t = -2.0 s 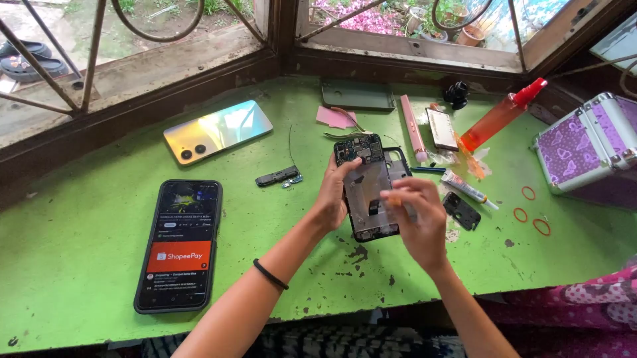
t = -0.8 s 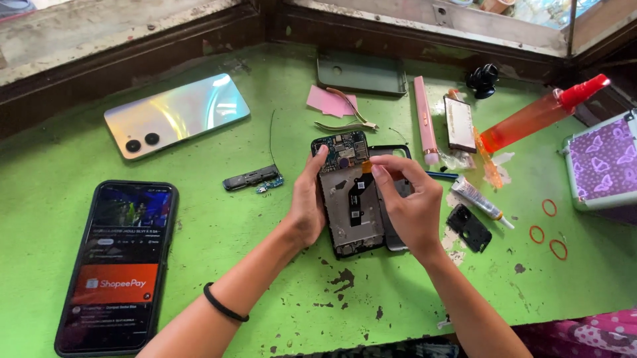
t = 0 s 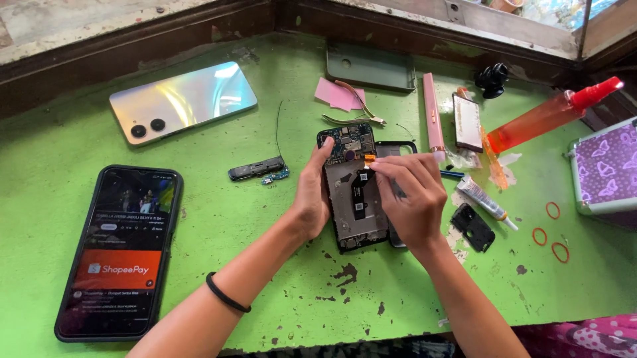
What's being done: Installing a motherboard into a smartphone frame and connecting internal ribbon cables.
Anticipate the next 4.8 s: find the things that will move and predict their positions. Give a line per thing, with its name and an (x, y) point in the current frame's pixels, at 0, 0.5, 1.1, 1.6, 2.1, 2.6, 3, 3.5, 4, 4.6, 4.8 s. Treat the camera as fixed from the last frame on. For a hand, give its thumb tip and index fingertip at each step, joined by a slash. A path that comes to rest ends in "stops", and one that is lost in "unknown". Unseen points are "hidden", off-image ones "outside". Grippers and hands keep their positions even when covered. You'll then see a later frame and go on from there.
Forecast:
open smartphone frame with motherboard: (353, 187) (354, 188) (353, 190) (348, 194) (347, 198) (349, 205) (345, 201) stops
left hand: (335, 138)/(325, 140) (336, 146)/(321, 146) (344, 154)/(334, 140) (352, 165)/(340, 153) (366, 166)/(350, 156) (370, 176)/(355, 167) (369, 170)/(352, 161) (358, 169)/(345, 158) (358, 171)/(344, 156) (355, 170)/(339, 157) (354, 171)/(338, 157)
right hand: (376, 164)/(371, 167) (383, 159)/(374, 163) (379, 159)/(372, 164) (380, 171)/(367, 167) (367, 166)/(360, 161) (371, 173)/(366, 176) (365, 168)/(361, 174) (364, 164)/(366, 169) (441, 140)/(467, 131) (491, 130)/(499, 120) (499, 121)/(541, 107)

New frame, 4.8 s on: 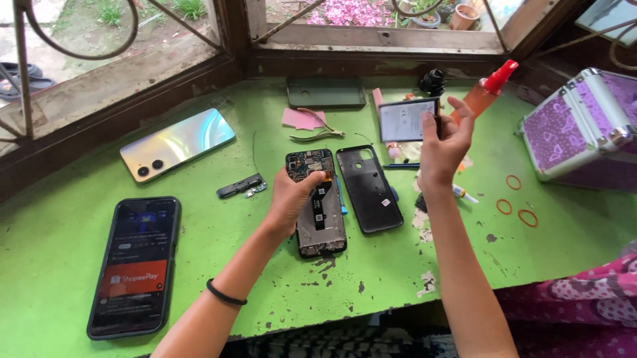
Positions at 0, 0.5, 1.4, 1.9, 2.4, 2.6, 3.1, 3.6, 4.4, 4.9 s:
open smartphone frame with motherboard: (317, 203) (314, 201) (315, 203) (316, 201) (316, 203) (315, 203) (327, 179) (339, 190) (335, 196) (338, 197)
phone battery with white label: (409, 120) (329, 204) (320, 215) (320, 214) (317, 214) (316, 214) (329, 193) (339, 204) (336, 211) (339, 213)
left hand: (318, 174)/(307, 167) (319, 174)/(310, 172) (328, 173)/(315, 170) (325, 172)/(314, 171) (285, 148)/(289, 151) (279, 150)/(282, 152) (322, 165)/(328, 161) (331, 179)/(337, 174) (324, 177)/(332, 180) (324, 182)/(333, 183)
right hand: (425, 115)/(451, 98) (332, 192)/(340, 165) (316, 202)/(323, 185) (325, 201)/(324, 179) (325, 199)/(333, 178) (321, 198)/(338, 171) (331, 168)/(334, 159) (336, 164)/(345, 153) (329, 173)/(341, 160) (329, 178)/(343, 155)

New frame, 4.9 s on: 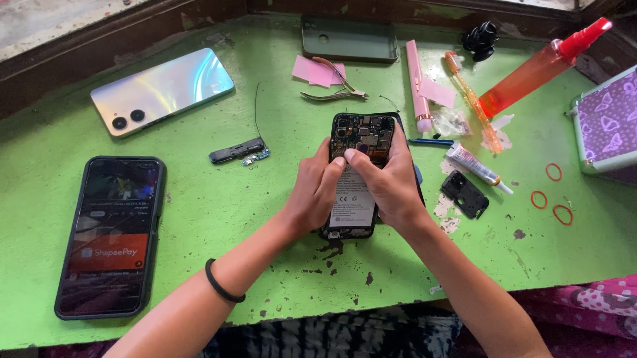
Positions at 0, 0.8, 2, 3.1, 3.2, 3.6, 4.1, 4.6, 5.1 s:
left hand: (341, 157)/(351, 158) (341, 154)/(353, 148) (337, 156)/(355, 145) (338, 163)/(349, 157) (340, 158)/(353, 151) (339, 157)/(354, 146) (342, 160)/(353, 147) (341, 157)/(355, 145) (341, 156)/(357, 143)
right hand: (347, 151)/(367, 123) (353, 155)/(381, 120) (349, 151)/(369, 122) (344, 149)/(365, 124) (346, 150)/(366, 123) (351, 152)/(367, 124) (350, 148)/(366, 123) (353, 146)/(368, 127) (352, 150)/(369, 129)

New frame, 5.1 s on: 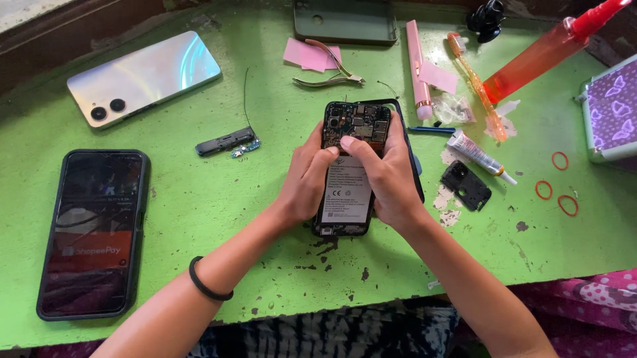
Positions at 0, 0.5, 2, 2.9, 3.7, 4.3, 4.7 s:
open smartphone frame with motherboard: (349, 169) (348, 167) (347, 166) (365, 139) stops
phone battery with white label: (347, 189) (346, 188) (344, 188) (353, 163) stops
left hand: (335, 146)/(353, 131) (332, 143)/(348, 134) (332, 150)/(347, 138) (345, 124)/(341, 111) (343, 124)/(340, 119) (349, 120)/(345, 106) (347, 123)/(341, 108)
right hand: (347, 139)/(366, 117) (350, 145)/(367, 114) (345, 140)/(367, 108) (397, 145)/(406, 104) (392, 158)/(409, 119) stops

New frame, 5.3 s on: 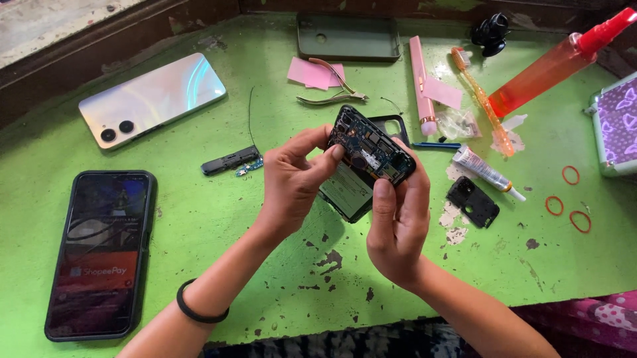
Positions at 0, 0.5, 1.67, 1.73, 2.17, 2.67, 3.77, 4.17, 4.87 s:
open smartphone frame with motherboard: (360, 164) (358, 163) (347, 168) (349, 165) (343, 165) (351, 167) (331, 166) (348, 162) (349, 160)
phone battery with white label: (347, 187) (346, 186) (343, 183) (346, 180) (340, 180) (347, 182) (333, 175) (351, 180) (351, 174)
black rectangular speaker module: (230, 160) (230, 160) (230, 160) (230, 160) (230, 160) (230, 160) (230, 160) (230, 158) (216, 122)
left hand: (346, 145)/(343, 129) (347, 143)/(344, 125) (293, 122)/(314, 107) (305, 132)/(330, 116) unknown
right hand: (387, 184)/(402, 146) (386, 180)/(401, 142) (387, 139)/(385, 113) (387, 134)/(386, 108) (380, 130)/(379, 104) (384, 134)/(384, 106) (367, 117)/(378, 97) (232, 171)/(228, 154) (259, 162)/(254, 147)

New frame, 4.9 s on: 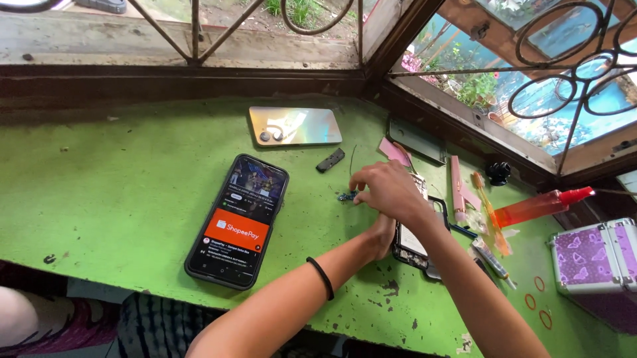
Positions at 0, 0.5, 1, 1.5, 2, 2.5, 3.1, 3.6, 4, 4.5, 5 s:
open smartphone frame with motherboard: (412, 225) (410, 220) (401, 223) (395, 219) (393, 238) stops
phone battery with white label: (411, 236) (410, 229) (406, 230) (401, 226) (397, 245) stops
small blue circuit board with antenna wire: (348, 196) (407, 190) (468, 185) (458, 191) (432, 199) (427, 206) (419, 195) (415, 188) (427, 213) (444, 247) (462, 284)
long pink pen-shaped tool: (457, 188) (457, 188) (457, 188) (457, 188) (457, 188) (457, 188) (469, 191) (485, 180) (439, 171) (454, 205) (441, 240)
left hand: (410, 207)/(407, 215) (418, 205)/(410, 199) (422, 214)/(394, 194) (419, 214)/(397, 191) (407, 217)/(386, 192) (434, 216)/(432, 209) (420, 205)/(422, 199) (413, 196)/(416, 192) (436, 208)/(449, 208) (449, 241)/(463, 242) (473, 288)/(469, 294)
right hand: (354, 203)/(356, 191) (381, 156)/(370, 155) (481, 190)/(477, 182) (465, 195)/(471, 184) (444, 201)/(446, 193) (434, 206)/(436, 198) (482, 202)/(485, 198) (491, 199)/(479, 189) (462, 201)/(464, 192) (506, 195)/(491, 182) (497, 199)/(479, 194)

